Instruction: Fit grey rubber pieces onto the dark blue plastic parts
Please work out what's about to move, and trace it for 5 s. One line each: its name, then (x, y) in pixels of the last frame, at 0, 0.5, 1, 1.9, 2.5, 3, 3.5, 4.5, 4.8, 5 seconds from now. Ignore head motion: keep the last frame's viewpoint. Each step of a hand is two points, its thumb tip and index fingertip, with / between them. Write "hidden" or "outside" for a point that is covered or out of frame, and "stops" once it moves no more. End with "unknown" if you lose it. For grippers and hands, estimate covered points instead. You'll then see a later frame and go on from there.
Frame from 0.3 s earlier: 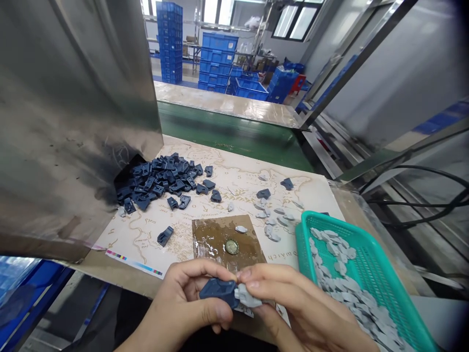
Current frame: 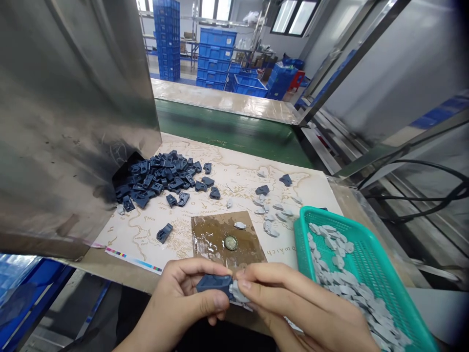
dark blue plastic part: (215, 286) (217, 289) (216, 299) (224, 304) (220, 307) (223, 293) (223, 290) (222, 296) (211, 280) (213, 288)
light grey rubber piece: (239, 291) (243, 297) (251, 300) (267, 307) (255, 290) (265, 298) (252, 298) (259, 300) stops
left hand: (233, 298)/(231, 276) (240, 315)/(227, 277) (238, 320)/(225, 288) (244, 322)/(216, 264) (238, 306)/(234, 266) (243, 313)/(227, 281) (242, 308)/(232, 278) (242, 322)/(228, 283) (211, 282)/(212, 261) (221, 307)/(213, 269)
right hand: (249, 298)/(232, 292) (248, 307)/(243, 310) unknown

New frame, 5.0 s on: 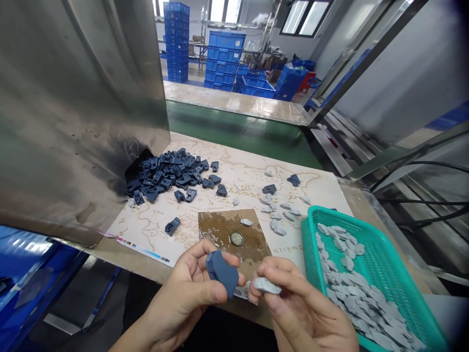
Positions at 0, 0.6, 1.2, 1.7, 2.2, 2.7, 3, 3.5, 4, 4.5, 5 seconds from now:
dark blue plastic part: (223, 273) (206, 284) outside (192, 341) outside outside outside outside outside outside outside
light grey rubber piece: (267, 286) (260, 296) outside outside outside outside outside outside outside outside outside
left hand: (232, 289)/(223, 257) (206, 289)/(218, 261) outside/(213, 335) outside/(208, 329) outside/(190, 348) outside outside outside outside outside outside
right hand: (263, 289)/(269, 274) (264, 302)/(268, 289) outside/(232, 348) (217, 350)/(220, 347) outside outside outside outside outside outside outside

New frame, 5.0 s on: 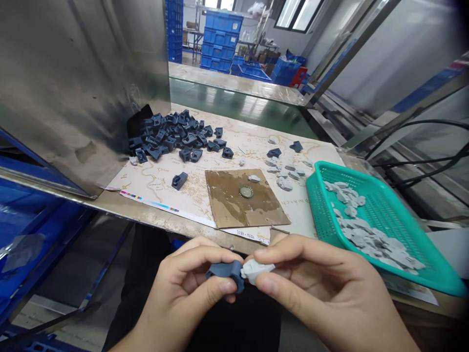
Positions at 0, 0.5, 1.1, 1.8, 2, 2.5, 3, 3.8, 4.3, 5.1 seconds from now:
dark blue plastic part: (226, 273) (223, 271) (224, 287) (234, 293) (237, 295) (223, 283) (205, 274) (173, 297) (204, 337) (191, 279)
light grey rubber piece: (256, 271) (249, 270) (249, 286) (265, 305) (256, 293) (253, 284) (232, 276) (203, 295) (220, 326) (220, 269)
left hand: (237, 279)/(247, 264) (231, 274)/(243, 262) (229, 296)/(241, 279) unknown
right hand: (251, 271)/(258, 261) (241, 275)/(253, 275) (243, 288)/(261, 296) (249, 302)/(266, 320) (256, 290)/(274, 327) (239, 294)/(248, 286) (230, 281)/(219, 268) (206, 302)/(204, 327) (220, 335)/(219, 350) (214, 299)/(215, 279)

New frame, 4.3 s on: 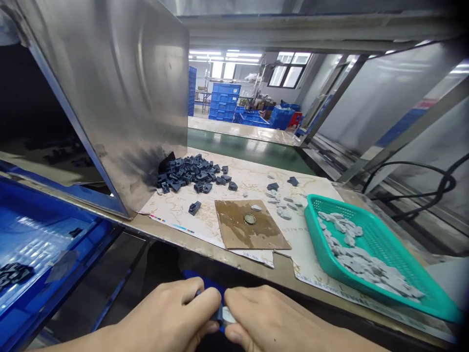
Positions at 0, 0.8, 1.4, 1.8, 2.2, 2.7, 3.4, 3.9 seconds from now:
dark blue plastic part: (218, 315) (208, 275) (215, 277) (221, 276) (217, 264) (213, 268) (211, 270) (215, 261)
light grey rubber piece: (229, 315) (227, 267) (229, 254) (237, 263) (238, 265) (232, 270) (230, 263) (237, 257)
left hand: (212, 310)/(205, 325) (222, 267)/(223, 286) (220, 255)/(231, 282) (228, 273)/(236, 286) (222, 267)/(226, 258) (211, 273)/(223, 261) (216, 273)/(220, 258) (227, 270)/(226, 251)
right hand: (229, 321)/(228, 332) (224, 286)/(224, 274) (227, 257)/(225, 258) (236, 269)/(234, 263) (231, 265)/(233, 267) (228, 273)/(227, 274) (220, 268)/(219, 261) (237, 260)/(235, 249)

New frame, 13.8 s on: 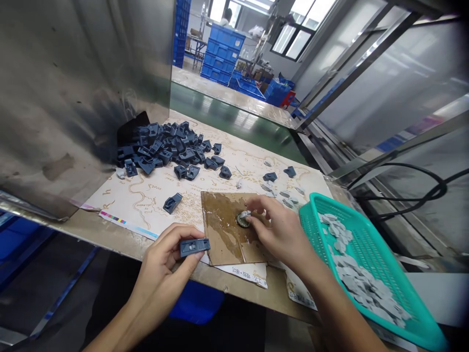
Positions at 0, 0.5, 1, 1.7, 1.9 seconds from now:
dark blue plastic part: (194, 246) (194, 246) (195, 247) (239, 284) (235, 286)
light grey rubber piece: (245, 215) (249, 215) (248, 218) (277, 276) (270, 280)
left hand: (199, 246)/(204, 239) (201, 246)/(199, 236) (202, 247)/(200, 237) (255, 291)/(256, 273) (254, 296)/(251, 279)
right hand: (254, 215)/(247, 209) (257, 216)/(251, 209) (255, 219)/(252, 214) (286, 271)/(295, 248) (271, 280)/(294, 264)

